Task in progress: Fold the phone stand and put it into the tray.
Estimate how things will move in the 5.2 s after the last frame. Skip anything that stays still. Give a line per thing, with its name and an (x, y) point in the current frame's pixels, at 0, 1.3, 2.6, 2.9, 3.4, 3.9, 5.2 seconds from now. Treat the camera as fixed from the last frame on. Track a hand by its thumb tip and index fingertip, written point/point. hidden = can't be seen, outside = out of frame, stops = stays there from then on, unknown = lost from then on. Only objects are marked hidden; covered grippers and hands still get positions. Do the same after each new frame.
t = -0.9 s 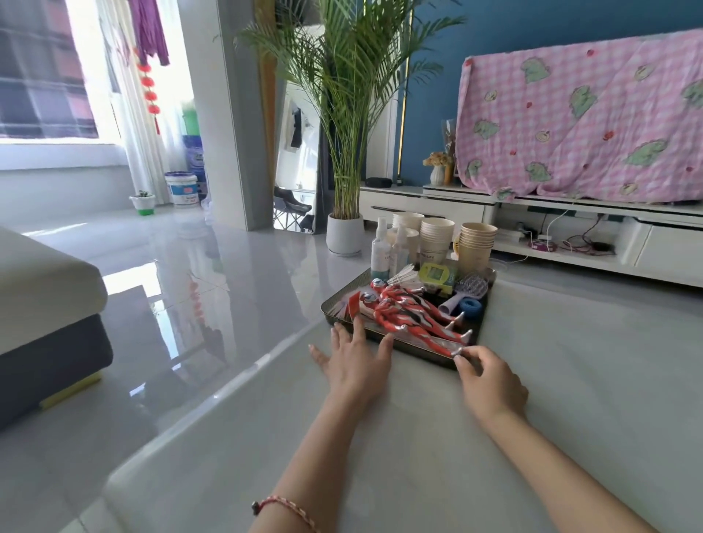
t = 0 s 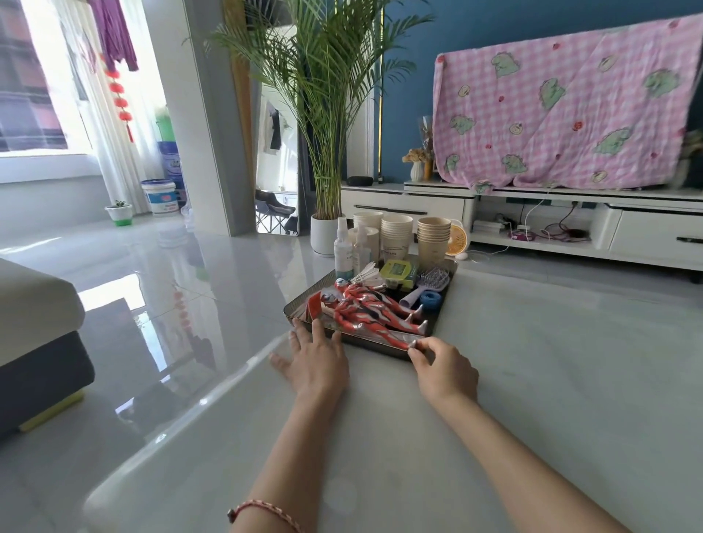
dark tray of coiled cables: hidden hidden outside outside (625, 431) (522, 342) (509, 315)
left hand: (334, 330)/(313, 315) (344, 335)/(311, 308) outside outside outside (477, 434)/(477, 420) (484, 364)/(452, 328)
right hand: (412, 344)/(412, 342) (470, 386)/(476, 335) unknown

